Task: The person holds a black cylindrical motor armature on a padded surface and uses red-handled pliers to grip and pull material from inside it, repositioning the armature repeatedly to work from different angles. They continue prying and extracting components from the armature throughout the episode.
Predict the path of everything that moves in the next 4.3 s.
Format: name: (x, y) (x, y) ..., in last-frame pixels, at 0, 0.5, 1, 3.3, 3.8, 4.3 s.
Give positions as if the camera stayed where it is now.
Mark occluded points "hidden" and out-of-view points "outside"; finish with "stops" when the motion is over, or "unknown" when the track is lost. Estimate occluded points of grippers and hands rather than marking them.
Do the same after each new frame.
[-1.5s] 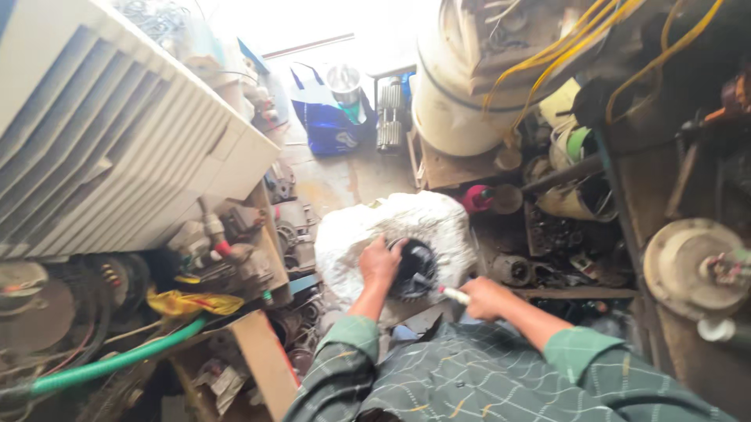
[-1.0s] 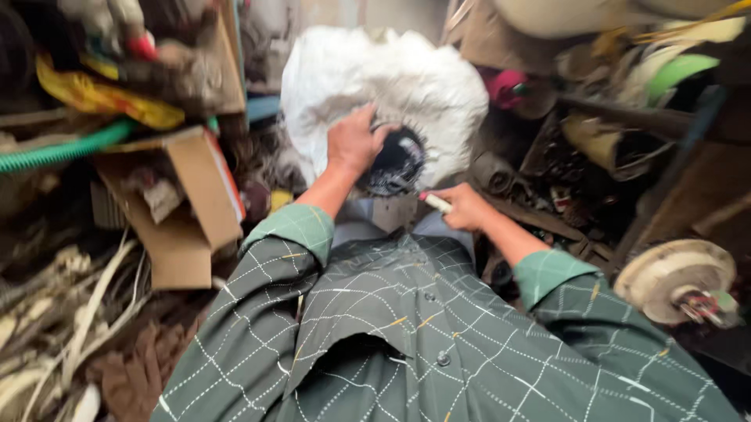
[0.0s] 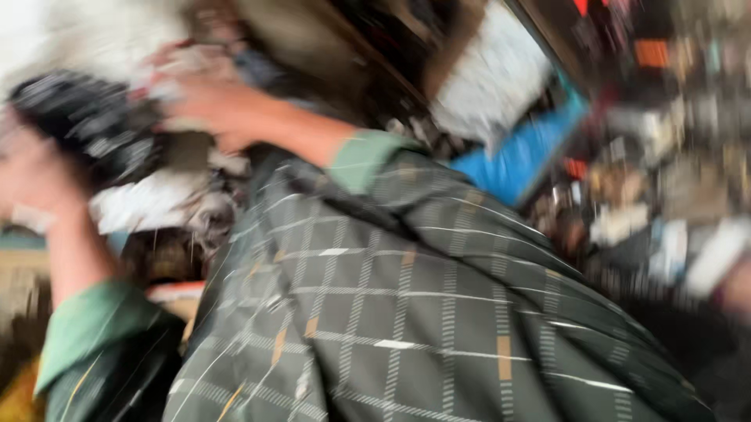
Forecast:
black cylindrical motor armature: (88, 129) (98, 117) (109, 105) hidden hidden hidden
red-handled pliers: (164, 88) (163, 83) (162, 79) (132, 9) (139, 36) (185, 73)

